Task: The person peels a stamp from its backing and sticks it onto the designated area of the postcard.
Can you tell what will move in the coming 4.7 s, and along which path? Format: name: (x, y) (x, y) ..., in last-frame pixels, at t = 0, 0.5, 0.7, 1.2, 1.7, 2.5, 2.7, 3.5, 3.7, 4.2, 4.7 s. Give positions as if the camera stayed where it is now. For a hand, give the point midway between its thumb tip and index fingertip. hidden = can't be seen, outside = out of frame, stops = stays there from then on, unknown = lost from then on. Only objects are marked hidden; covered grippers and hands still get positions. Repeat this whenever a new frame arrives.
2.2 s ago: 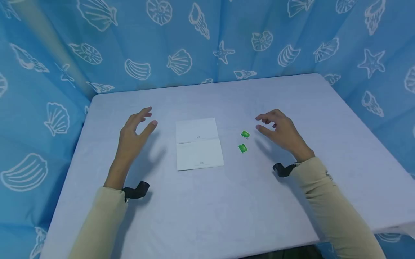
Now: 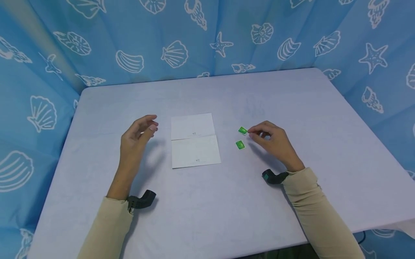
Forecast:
left hand: (161, 122) (167, 125) (169, 125) (173, 129) (175, 131) (181, 133) (183, 134) (185, 137) (186, 137) stops
right hand: (251, 134) (250, 135) (249, 136) (248, 138) stops

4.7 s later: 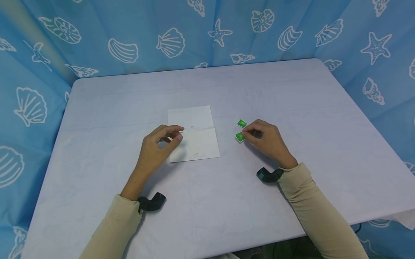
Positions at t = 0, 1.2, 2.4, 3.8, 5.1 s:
green postage stamp: (240, 137) (236, 135) (231, 136) (224, 139) (220, 141)
left hand: (187, 133) (188, 135) (191, 137) (193, 139) (195, 140)
right hand: (245, 134) (242, 132) (236, 134) (230, 137) (226, 138)

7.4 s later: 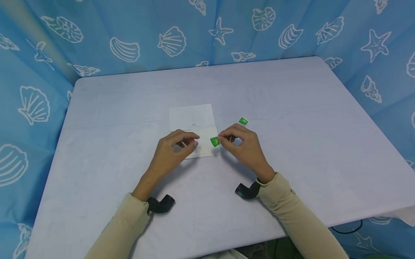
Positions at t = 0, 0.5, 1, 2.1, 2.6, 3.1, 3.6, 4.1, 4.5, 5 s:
green postage stamp: (215, 142) (214, 142) (211, 143) (209, 145) (207, 139) (205, 141) stops
small clear stamp backing: hidden hidden hidden hidden hidden hidden hidden hidden (211, 139) (228, 130)
left hand: (201, 141) (202, 141) (203, 142) (204, 144) (210, 147) (208, 145) (206, 144) stops
right hand: (222, 139) (221, 139) (218, 140) (215, 142) (215, 140) (211, 143) (209, 144) (211, 144) (218, 139) (234, 131)

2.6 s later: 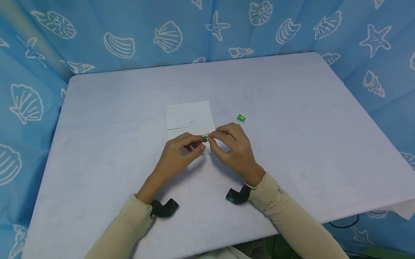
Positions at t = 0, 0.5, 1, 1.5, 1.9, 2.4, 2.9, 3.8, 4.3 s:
small clear stamp backing: hidden hidden hidden hidden (209, 136) (226, 127) (231, 131) (226, 137) hidden
right hand: (212, 137) (209, 141) (207, 141) (209, 141) (216, 136) (231, 127) (236, 131) (233, 138) (229, 136)

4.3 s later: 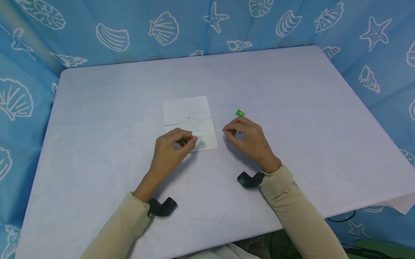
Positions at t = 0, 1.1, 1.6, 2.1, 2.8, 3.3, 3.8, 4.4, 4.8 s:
green postage stamp: (197, 134) (200, 135) (200, 141) (202, 142) stops
left hand: (199, 139) (200, 140) (202, 142) (205, 145) (201, 140) (201, 140) (197, 135) (180, 123) (174, 119)
right hand: (228, 133) (208, 138) (206, 140) (207, 140) (209, 138) stops

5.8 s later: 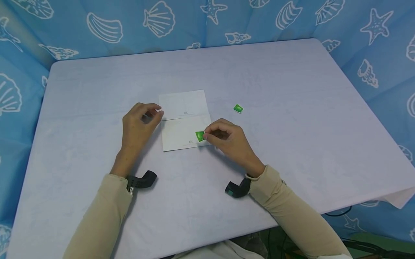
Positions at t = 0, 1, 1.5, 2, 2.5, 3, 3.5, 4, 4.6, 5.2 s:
green postage stamp: (200, 136) (207, 128) (210, 117) (210, 114) (209, 111) (208, 107) (206, 104) (204, 103) (202, 98) (200, 94)
right hand: (208, 135) (214, 128) (217, 118) (218, 114) (217, 111) (214, 108) (213, 105) (212, 103) (209, 99) (207, 95)

